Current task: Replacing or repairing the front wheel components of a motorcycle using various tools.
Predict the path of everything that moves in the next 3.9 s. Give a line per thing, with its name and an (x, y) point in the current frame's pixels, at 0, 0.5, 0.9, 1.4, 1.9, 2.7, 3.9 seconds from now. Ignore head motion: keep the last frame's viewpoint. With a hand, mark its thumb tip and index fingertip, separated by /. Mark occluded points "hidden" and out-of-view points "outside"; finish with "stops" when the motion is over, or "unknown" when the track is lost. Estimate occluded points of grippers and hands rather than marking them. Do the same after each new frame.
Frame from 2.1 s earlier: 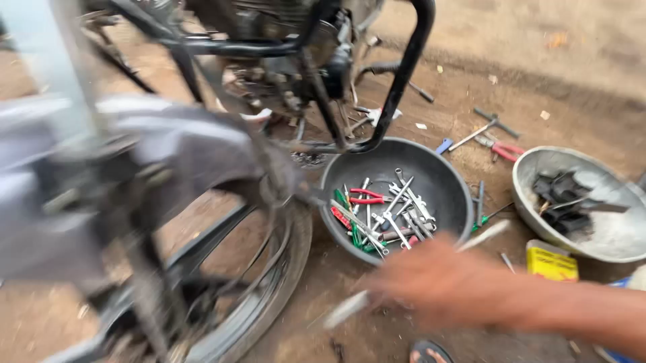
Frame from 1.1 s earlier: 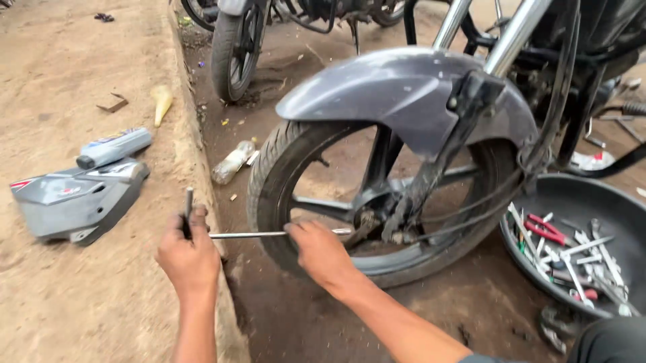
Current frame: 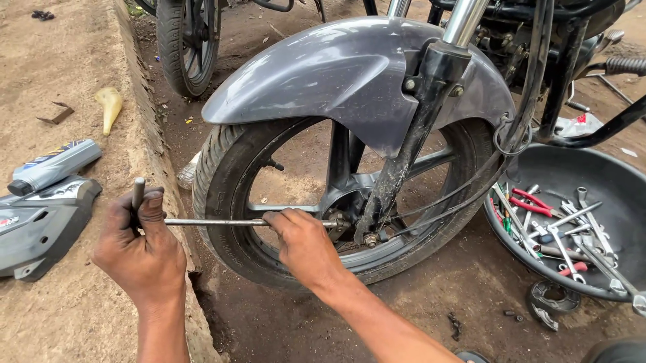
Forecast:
T-handle socket wrench: (234, 222) (238, 203) (244, 190) (235, 192) (246, 207) (234, 213) (242, 201)
left hand: (154, 192)/(156, 200) (170, 191)/(169, 174) (157, 131)/(171, 159) (156, 130)/(158, 177) (170, 158)/(158, 185) (142, 161)/(123, 207) (144, 195)/(125, 230)
right hand: (284, 236)/(267, 214) (284, 221)/(274, 203) (284, 212)/(279, 196) (284, 209)/(279, 195) (288, 222)/(282, 208) (122, 271)/(158, 207) (155, 146)/(172, 163)

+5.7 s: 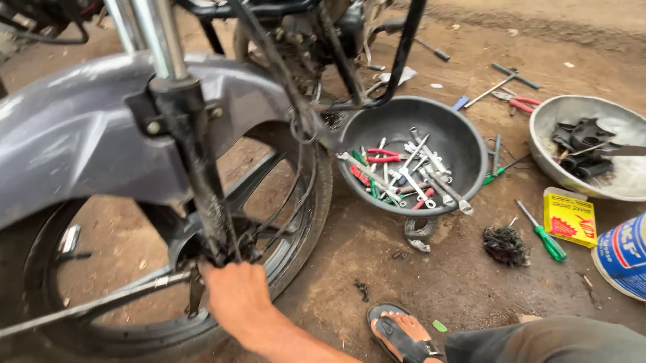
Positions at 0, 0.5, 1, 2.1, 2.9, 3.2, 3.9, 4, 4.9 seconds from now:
right hand: (215, 288)/(203, 269) (215, 292)/(215, 286) (220, 289)/(221, 286) (217, 289)/(214, 281) (217, 288)/(213, 277) (218, 291)/(215, 280) (219, 290)/(214, 279) (218, 290)/(213, 276) (212, 326)/(207, 287)

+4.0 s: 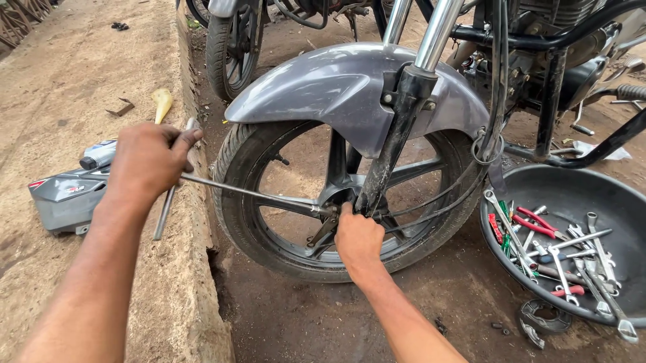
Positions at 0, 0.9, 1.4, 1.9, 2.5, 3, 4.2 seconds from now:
T-handle socket wrench: (247, 193) (248, 184) (246, 179) (220, 182) (276, 313) (315, 319) (315, 319)
left hand: (198, 133)/(194, 139) (203, 113)/(195, 121) (207, 107)/(194, 115) (158, 128)/(152, 142) (209, 293)/(209, 294) (266, 264)/(261, 265) (354, 293)/(333, 269)
right hand: (347, 225)/(348, 213) (332, 245)/(341, 218) (325, 250)/(335, 232) (317, 250)/(338, 218) (318, 234)/(334, 214) (312, 249)/(334, 217) (386, 286)/(383, 278)

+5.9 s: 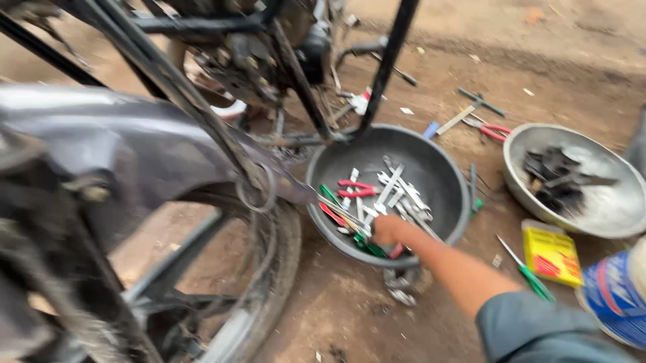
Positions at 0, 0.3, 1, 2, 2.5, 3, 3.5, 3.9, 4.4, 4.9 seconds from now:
green-handled screwdriver with orange shaft: (371, 245) (378, 238) outside outside outside outside outside outside outside outside
right hand: (369, 242)/(380, 240) (387, 241)/(392, 232) outside unknown

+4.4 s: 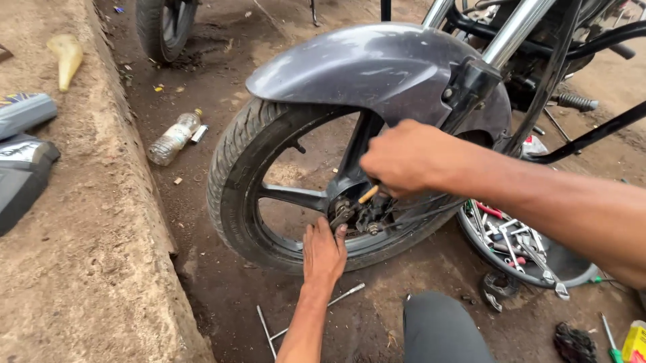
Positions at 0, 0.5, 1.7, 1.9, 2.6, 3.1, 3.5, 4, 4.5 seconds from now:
green-handled screwdriver with orange shaft: (373, 190) (352, 194) (366, 187) (360, 187) hidden hidden hidden (397, 259) (342, 173)
left hand: (344, 227)/(326, 226) (343, 225)/(328, 226) (343, 222)/(328, 221) (345, 221)/(328, 219) (356, 220)/(328, 223) (339, 232)/(333, 229) (349, 218)/(333, 215) (377, 284)/(371, 273) (336, 279)/(296, 235)
right hand: (392, 189)/(396, 175) (358, 183)/(356, 170) (379, 175)/(376, 172) (359, 172)/(362, 168) unknown

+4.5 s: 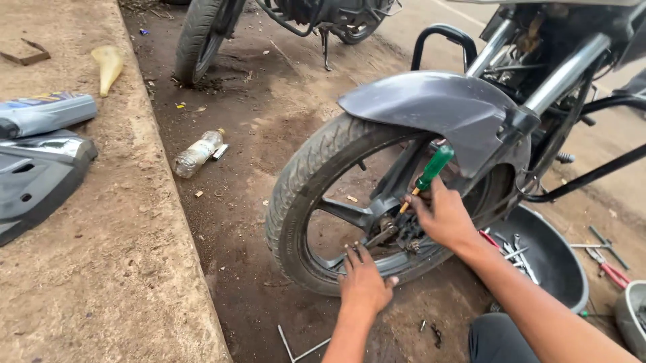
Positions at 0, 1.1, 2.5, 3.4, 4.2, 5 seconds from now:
green-handled screwdriver with orange shaft: (418, 189) (402, 198) (373, 203) (377, 183) (367, 209) (386, 187)
left hand: (394, 282)/(355, 244) (402, 295)/(359, 248) (395, 294)/(358, 246) stops
right hand: (413, 195)/(421, 183) (400, 203)/(402, 190) (374, 211)/(373, 200) (374, 198)/(374, 192) (372, 216)/(369, 206) (383, 201)/(381, 195)

